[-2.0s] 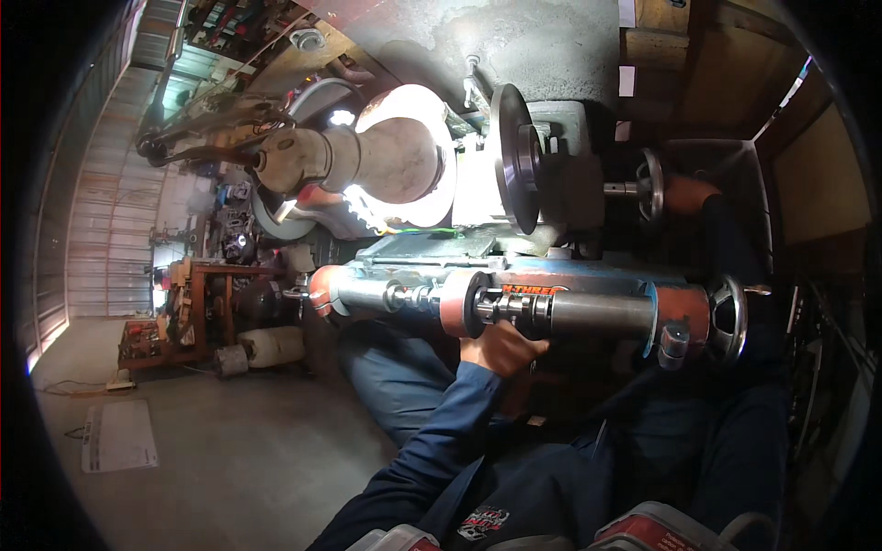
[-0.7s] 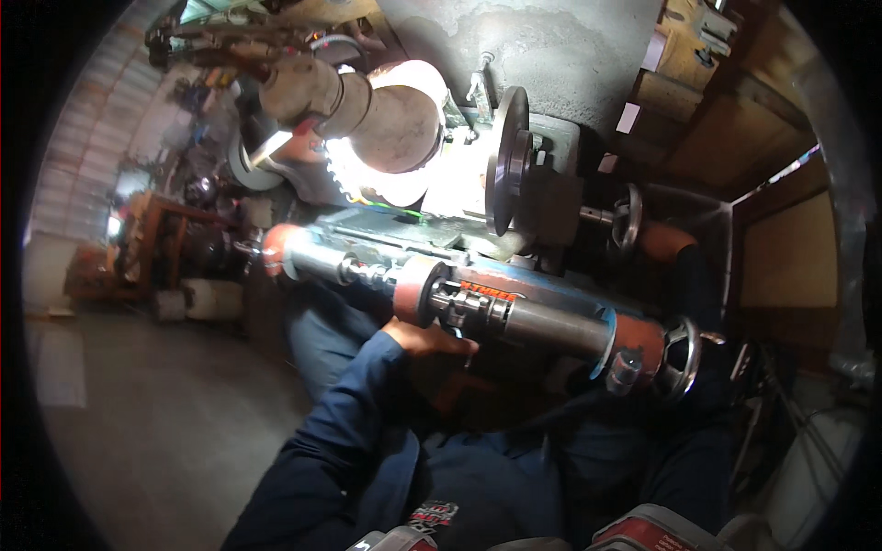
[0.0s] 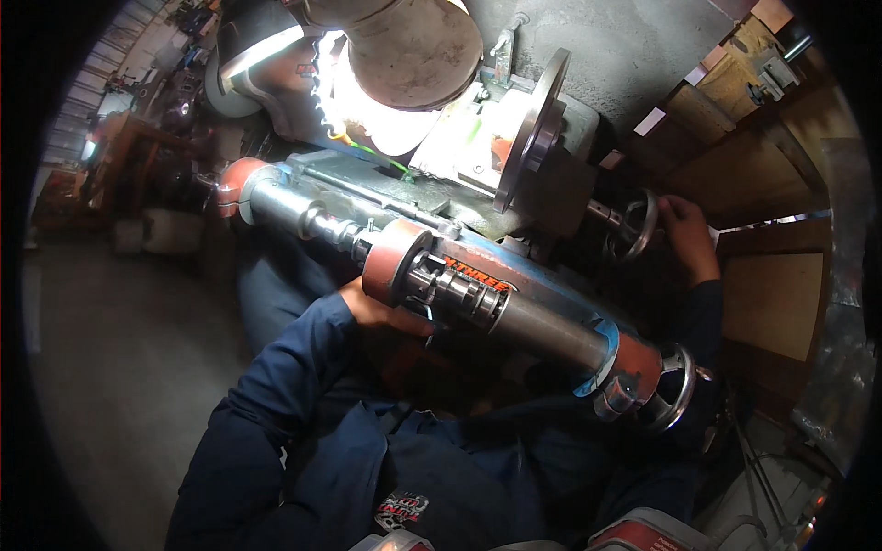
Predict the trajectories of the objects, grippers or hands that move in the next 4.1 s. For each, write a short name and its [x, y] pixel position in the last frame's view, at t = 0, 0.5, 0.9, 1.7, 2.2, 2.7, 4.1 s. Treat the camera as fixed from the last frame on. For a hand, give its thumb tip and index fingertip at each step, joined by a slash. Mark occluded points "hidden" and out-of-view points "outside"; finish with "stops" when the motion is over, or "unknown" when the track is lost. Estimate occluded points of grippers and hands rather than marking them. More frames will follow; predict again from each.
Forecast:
left hand: [425, 330]/[440, 295] [437, 332]/[442, 292] [449, 336]/[446, 280] [451, 335]/[439, 287] [463, 334]/[444, 285] [459, 329]/[449, 280] [412, 317]/[438, 298]
right hand: [659, 203]/[660, 200] [632, 232]/[627, 224] [632, 218]/[627, 212] [634, 217]/[630, 210] [624, 265]/[614, 268] [651, 201]/[650, 202] [663, 215]/[660, 213]

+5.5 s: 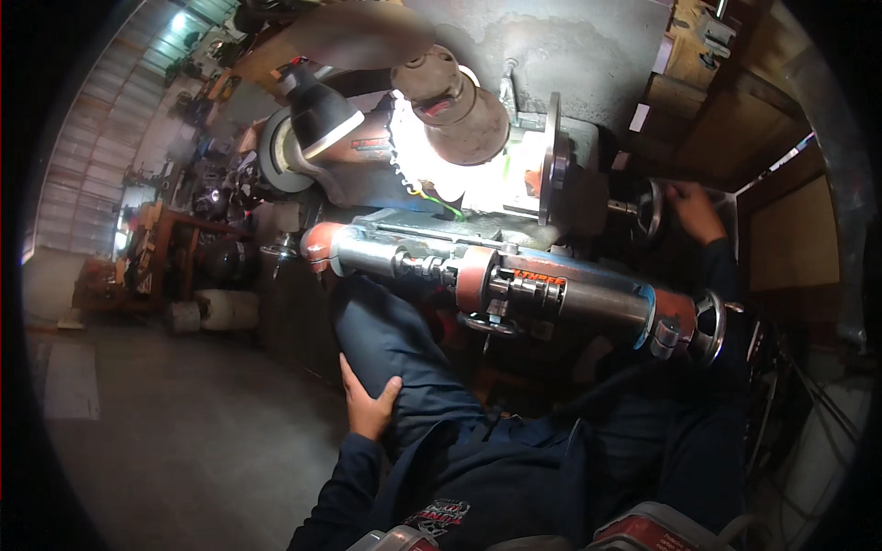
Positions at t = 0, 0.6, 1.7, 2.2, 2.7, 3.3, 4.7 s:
right hand: [669, 187]/[669, 186] [655, 242]/[653, 248] [653, 251]/[653, 261] [655, 249]/[656, 260] [674, 230]/[671, 221] [668, 198]/[668, 197] [668, 183]/[668, 181]

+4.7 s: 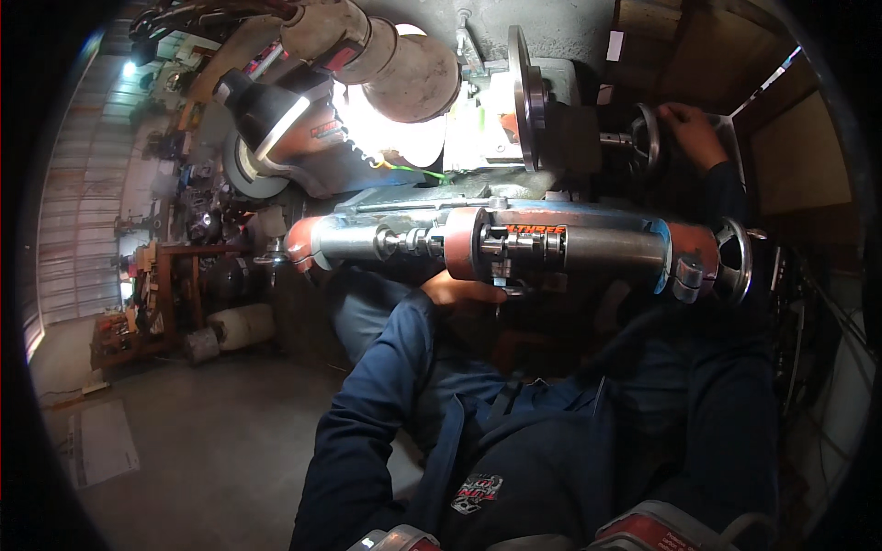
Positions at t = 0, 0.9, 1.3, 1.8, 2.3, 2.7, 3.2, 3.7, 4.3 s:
left hand: [499, 301]/[511, 275] [503, 296]/[511, 265] [437, 303]/[396, 267] [395, 354]/[347, 344] [397, 348]/[348, 340] stops
right hand: [658, 108]/[658, 107] [659, 107]/[660, 107] [658, 178]/[658, 193] [652, 107]/[650, 109] [666, 134]/[663, 139] [660, 170]/[659, 183] [661, 168]/[657, 165] [651, 120]/[647, 121] [668, 135]/[670, 140]

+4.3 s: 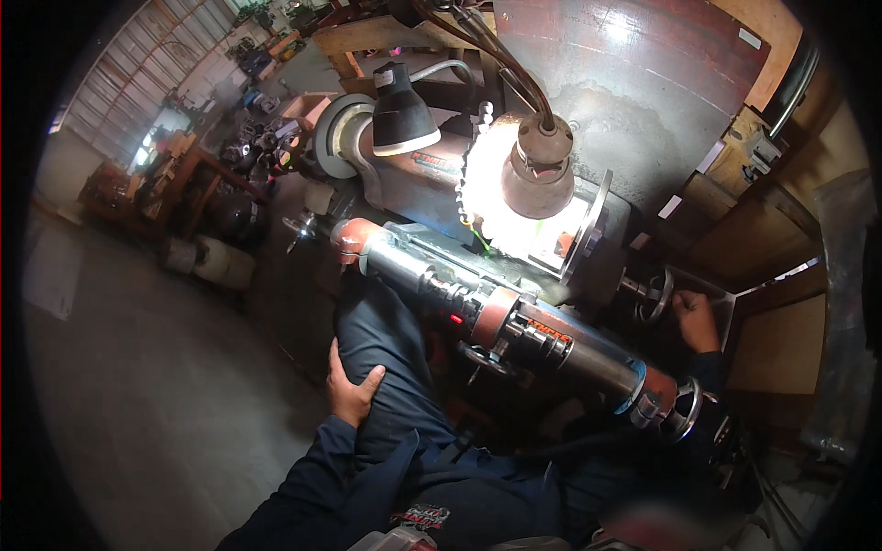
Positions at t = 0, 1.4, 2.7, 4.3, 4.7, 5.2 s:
left hand: [380, 369]/[338, 339] [383, 370]/[340, 338] [381, 370]/[338, 339] [349, 363]/[335, 345] [425, 364]/[417, 343] [523, 373]/[471, 352]
right hand: [675, 297]/[674, 301] [650, 303]/[650, 297] [668, 310]/[666, 312] [671, 303]/[667, 309] [674, 283]/[675, 279] [653, 321]/[653, 322]

